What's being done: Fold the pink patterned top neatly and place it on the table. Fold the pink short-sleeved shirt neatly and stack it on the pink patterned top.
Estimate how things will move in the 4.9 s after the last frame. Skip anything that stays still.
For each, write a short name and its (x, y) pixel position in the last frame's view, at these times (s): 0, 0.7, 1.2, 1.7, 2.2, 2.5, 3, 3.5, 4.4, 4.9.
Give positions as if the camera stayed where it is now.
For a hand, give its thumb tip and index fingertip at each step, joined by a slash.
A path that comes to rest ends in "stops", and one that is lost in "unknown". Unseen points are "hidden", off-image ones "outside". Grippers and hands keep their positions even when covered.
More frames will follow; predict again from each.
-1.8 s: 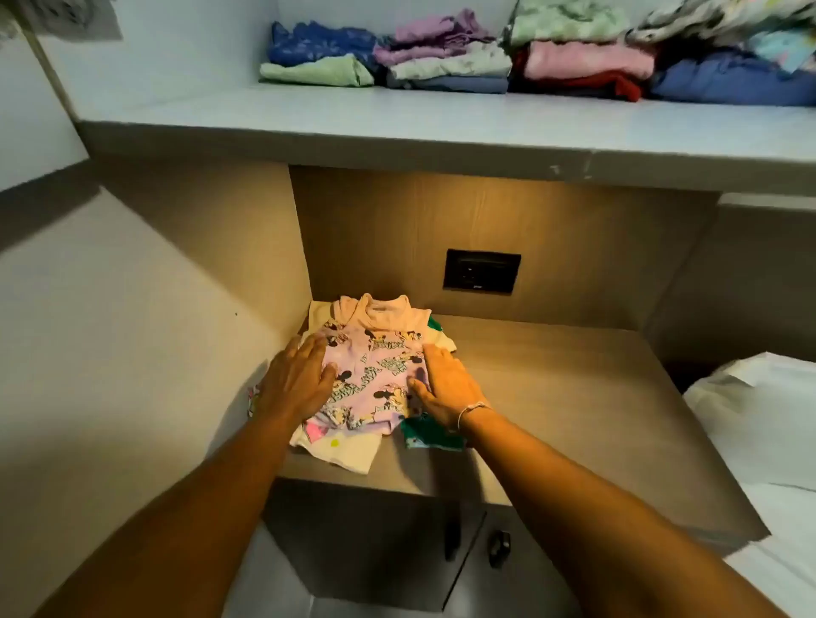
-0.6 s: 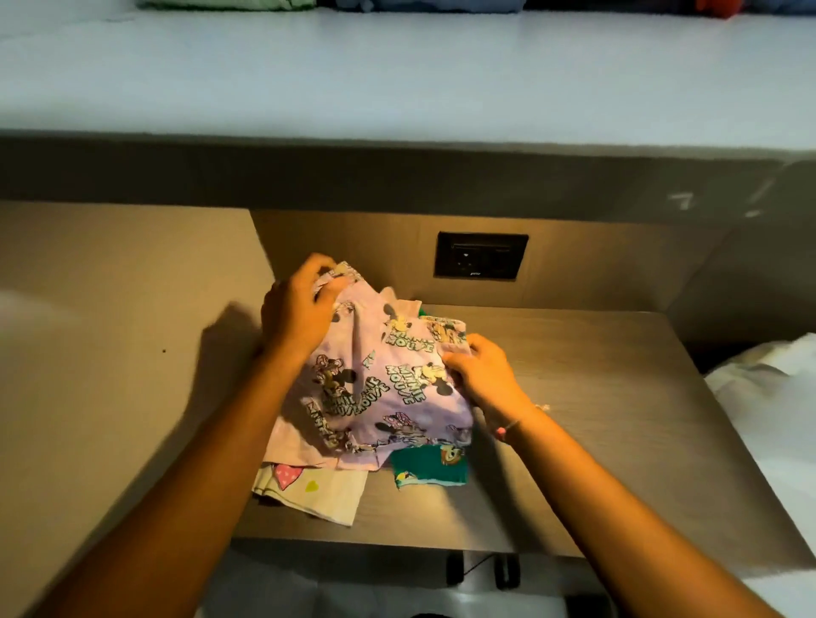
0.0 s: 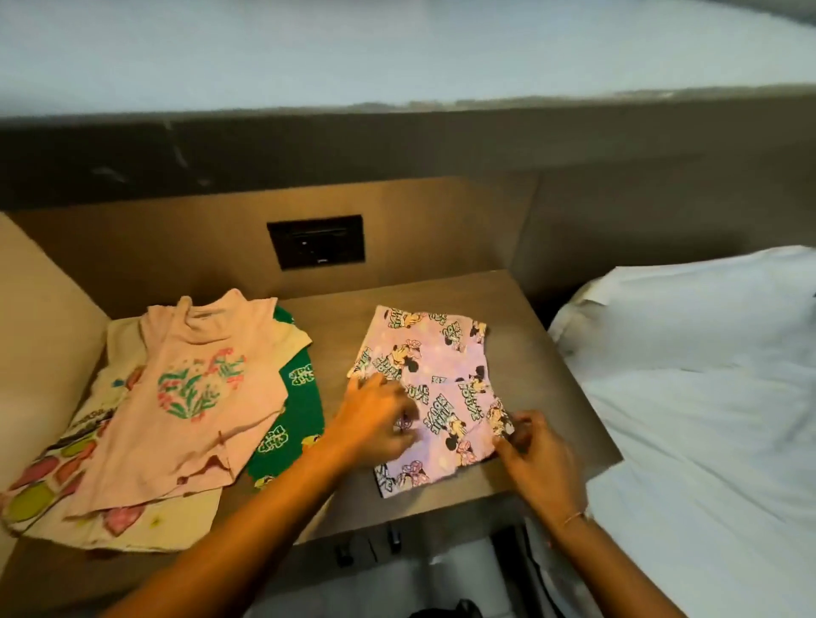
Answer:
pink Minnie Mouse patterned garment: (431, 398) (439, 413) (461, 406) (438, 419) (436, 436) (434, 420) (420, 420) (531, 392) (537, 378) (537, 378)
left hand: (425, 428)/(418, 416) (359, 402)/(367, 413) (428, 357)/(416, 335) (407, 446)/(421, 407) (415, 498)/(417, 478) (409, 400)/(406, 385) (405, 427)/(394, 456) (513, 394)/(504, 396) (398, 414)/(366, 370) (184, 469)/(178, 444)
right hand: (496, 437)/(509, 426) (495, 423)/(491, 414) (499, 390)/(506, 373) (474, 486)/(467, 437) (478, 493)/(466, 465) (460, 410)/(466, 389) (438, 433)/(450, 395) (536, 406)/(560, 389) (469, 388)/(472, 349) (262, 375)/(247, 369)

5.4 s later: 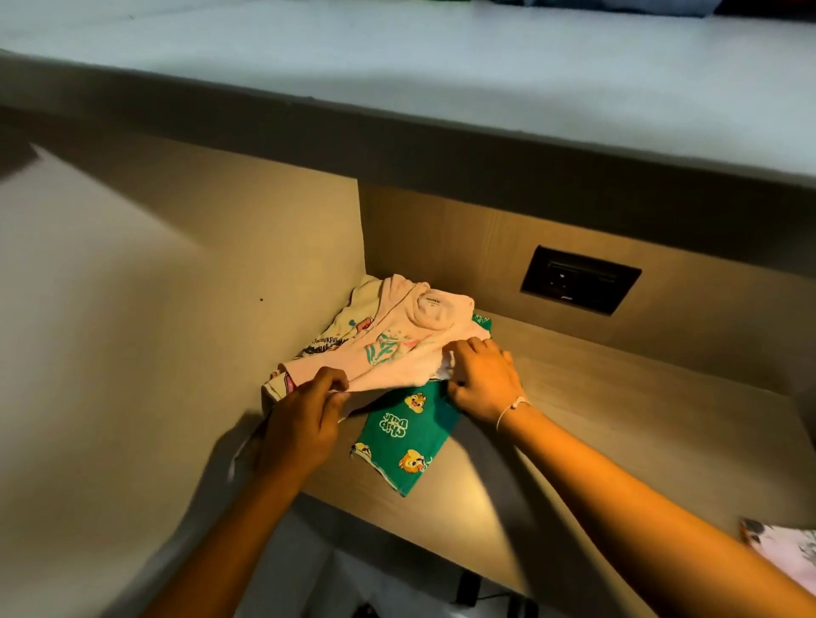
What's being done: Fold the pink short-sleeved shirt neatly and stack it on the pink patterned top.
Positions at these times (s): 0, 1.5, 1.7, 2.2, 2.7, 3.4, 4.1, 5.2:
pink floral short-sleeved shirt: (395, 342) (408, 338) (468, 293) (554, 471) (564, 474) (570, 497) (573, 495) (574, 504)
left hand: (344, 395)/(341, 386) (356, 351)/(343, 330) (415, 231)/(405, 223) (431, 487)/(463, 492) (542, 464)/(531, 413) (442, 558)/(443, 536) (505, 400)/(496, 394) (503, 478)/(508, 438)
right hand: (450, 382)/(450, 353) (540, 293)/(533, 285) (653, 244)/(640, 241) outside/(659, 581) (630, 483)/(648, 446) outside (712, 510)/(703, 496) (694, 578)/(677, 537)

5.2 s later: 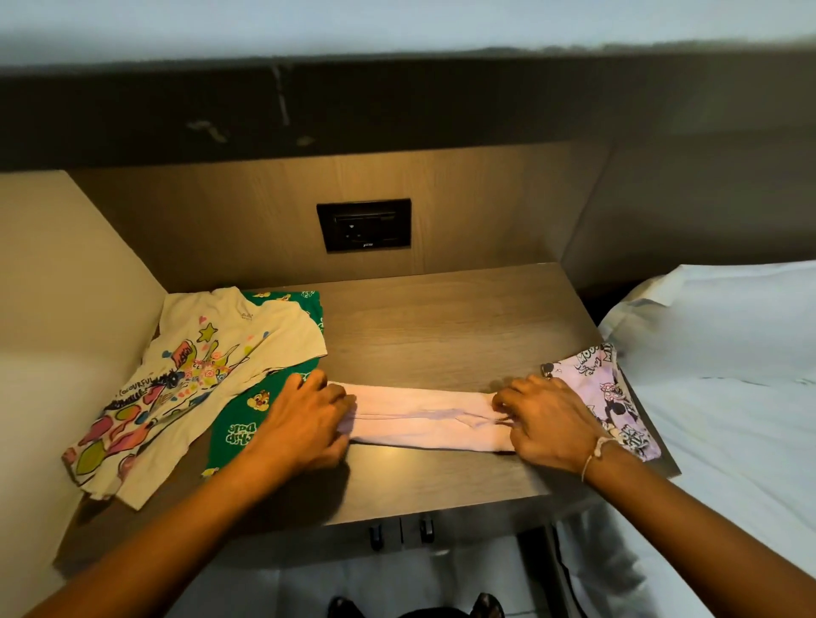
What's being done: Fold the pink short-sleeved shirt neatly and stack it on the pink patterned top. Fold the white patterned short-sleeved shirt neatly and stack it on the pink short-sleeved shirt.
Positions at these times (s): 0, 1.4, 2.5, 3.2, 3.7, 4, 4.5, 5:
pink floral short-sleeved shirt: (427, 418) (417, 420) (403, 412) (605, 388) (606, 404) (594, 389) stops
left hand: (353, 429)/(354, 392) (410, 519)/(410, 510) (385, 398)/(373, 409) (587, 384)/(547, 329) (612, 437)/(587, 370) (600, 423)/(575, 365) (201, 469)/(183, 447) (138, 465)/(127, 464)
right hand: (512, 428)/(498, 404) (458, 513)/(444, 501) (413, 409)/(426, 407) (619, 374)/(649, 350) (610, 396)/(608, 356) (624, 395)/(616, 350) (324, 368)/(316, 347) (296, 335)/(294, 332)

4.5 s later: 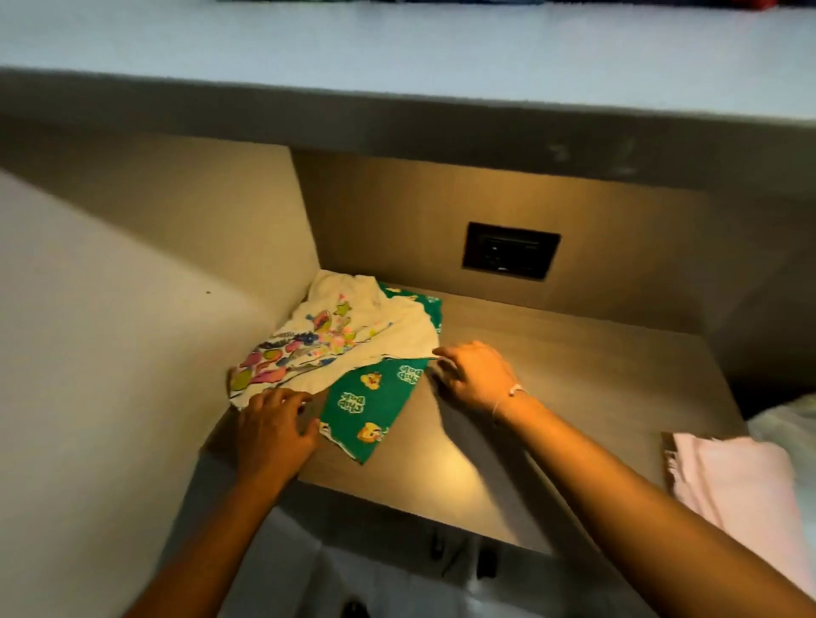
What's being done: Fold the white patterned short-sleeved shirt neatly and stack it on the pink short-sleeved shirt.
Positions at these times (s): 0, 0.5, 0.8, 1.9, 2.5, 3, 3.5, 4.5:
white giraffe-print short-sleeved shirt: (331, 338) (325, 335) (322, 316) (517, 446) (514, 442) (522, 443) (533, 478) (520, 471)
left hand: (315, 420)/(305, 397) (273, 399)/(264, 395) (224, 319)/(226, 320) (433, 493)/(432, 487) (484, 405)/(477, 367) (417, 511)/(414, 492) (416, 434)/(419, 439) (450, 403)/(451, 389)
right hand: (437, 369)/(433, 348) (417, 333)/(414, 330) (423, 259)/(418, 264) (628, 585)/(623, 553) (573, 427)/(587, 392) (624, 597)/(613, 558) (672, 516)/(666, 501) (599, 444)/(595, 432)

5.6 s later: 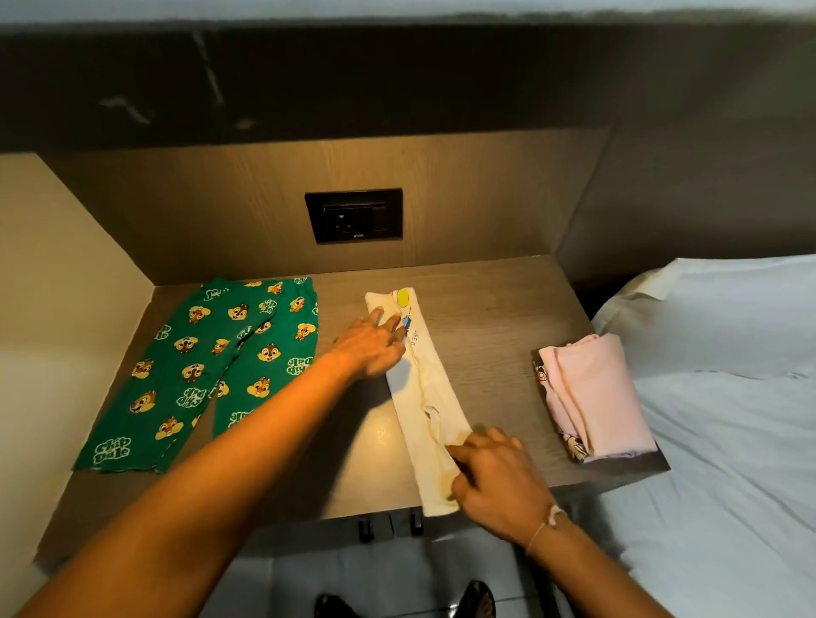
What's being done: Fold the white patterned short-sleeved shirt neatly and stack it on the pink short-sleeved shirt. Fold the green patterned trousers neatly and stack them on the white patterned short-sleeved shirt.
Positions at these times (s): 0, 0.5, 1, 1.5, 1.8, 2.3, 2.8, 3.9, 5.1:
white giraffe-print short-sleeved shirt: (421, 398) (418, 402) (417, 441) (412, 408) (411, 406) (424, 406) (615, 380) (601, 390) (601, 390)
green patterned trousers: (217, 363) (217, 363) (217, 363) (217, 363) (217, 363) (217, 363) (217, 363) (217, 363) (295, 375)
left hand: (402, 341)/(404, 322) (402, 538)/(416, 477) (404, 498)/(403, 506) (390, 356)/(378, 363) (400, 393)/(378, 406) (405, 402)/(393, 360) (586, 378)/(540, 304) (580, 400)/(553, 334) (169, 349)/(172, 341)
right hand: (457, 475)/(442, 448) (468, 527)/(448, 476) (465, 512)/(458, 490) (422, 353)/(428, 335) (420, 399)/(442, 395) (437, 402)/(449, 370) (613, 358)/(648, 320) (610, 370)/(621, 327) (356, 294)/(348, 292)

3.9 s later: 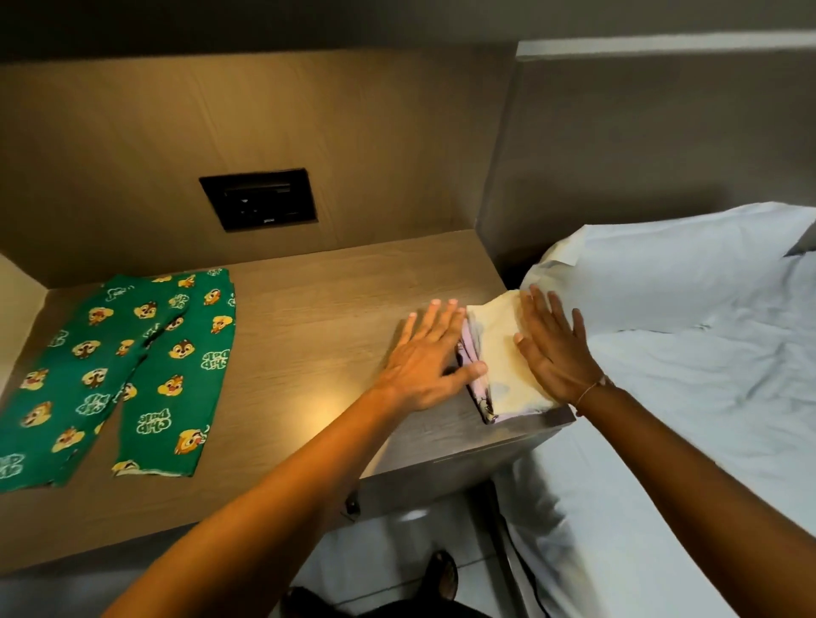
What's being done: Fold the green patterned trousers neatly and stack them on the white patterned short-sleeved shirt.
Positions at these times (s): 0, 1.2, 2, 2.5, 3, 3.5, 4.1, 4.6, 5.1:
green patterned trousers: (127, 370) (210, 370) (325, 377) (329, 379) (310, 384) (310, 386) (316, 372) (335, 366) (309, 366)
left hand: (484, 364)/(462, 304) (46, 353)/(49, 345) (169, 432)/(195, 412) (280, 323)/(275, 296) (187, 451)/(202, 429) (141, 475)/(149, 482) (213, 319)/(222, 311) (294, 318)/(271, 296) (278, 355)/(268, 304)
right hand: (516, 333)/(526, 293) (257, 279)/(249, 278) (394, 423)/(379, 408) (356, 416)/(377, 368) (366, 449)/(367, 426) (372, 451)/(376, 447) (402, 369)/(403, 372) (379, 355)/(385, 329) (313, 447)/(324, 404)

